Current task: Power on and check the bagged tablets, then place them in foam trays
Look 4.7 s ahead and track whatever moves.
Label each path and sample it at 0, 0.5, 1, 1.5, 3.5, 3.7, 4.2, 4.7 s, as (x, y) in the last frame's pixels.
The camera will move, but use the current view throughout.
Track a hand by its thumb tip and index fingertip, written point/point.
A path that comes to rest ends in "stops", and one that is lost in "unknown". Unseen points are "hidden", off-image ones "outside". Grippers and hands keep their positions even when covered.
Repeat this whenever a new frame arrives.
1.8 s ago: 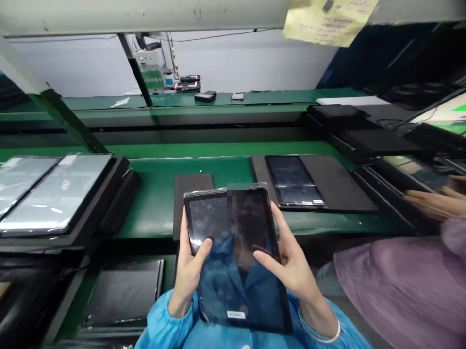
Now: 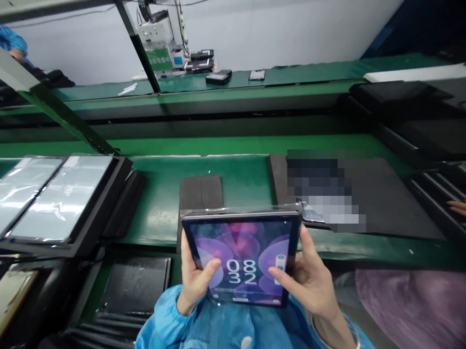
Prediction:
black tablet in clear plastic bag: (242, 259) (244, 265) (212, 251) (256, 262) (236, 248) (228, 257) (221, 261) (225, 261)
left hand: (213, 254)/(173, 225) (208, 257)/(171, 227) (234, 215)/(245, 210) (191, 216)/(210, 203) (175, 229)/(181, 227) (165, 231)/(165, 231) (167, 239)/(163, 241) (166, 243)/(165, 241)
right hand: (271, 262)/(289, 224) (275, 275)/(295, 242) (265, 209)/(286, 167) (283, 236)/(282, 225) (278, 275)/(284, 247) (282, 293)/(289, 263) (282, 286)/(268, 267) (270, 284)/(261, 266)

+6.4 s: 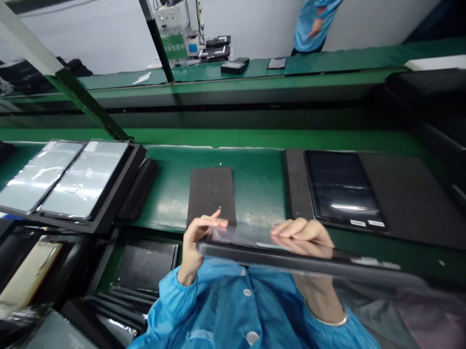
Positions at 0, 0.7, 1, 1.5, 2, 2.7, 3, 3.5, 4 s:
black tablet in clear plastic bag: (291, 255) (265, 260) (308, 265) (299, 277) (250, 247) (250, 255) (255, 261) (257, 264) (256, 240)
left hand: (215, 238)/(215, 222) (207, 233)/(208, 225) (219, 245)/(222, 237) (221, 232)/(222, 206) (215, 219)/(206, 199) (213, 227)/(208, 204) (227, 231)/(214, 212) (232, 231)/(217, 220) (236, 217)/(218, 198)
right hand: (286, 243)/(297, 245) (277, 248)/(284, 250) (293, 231)/(300, 244) (308, 243)/(301, 244) (296, 228)/(314, 184) (303, 237)/(295, 184) (298, 240)/(293, 183) (298, 236)/(291, 188) (322, 251)/(295, 210)

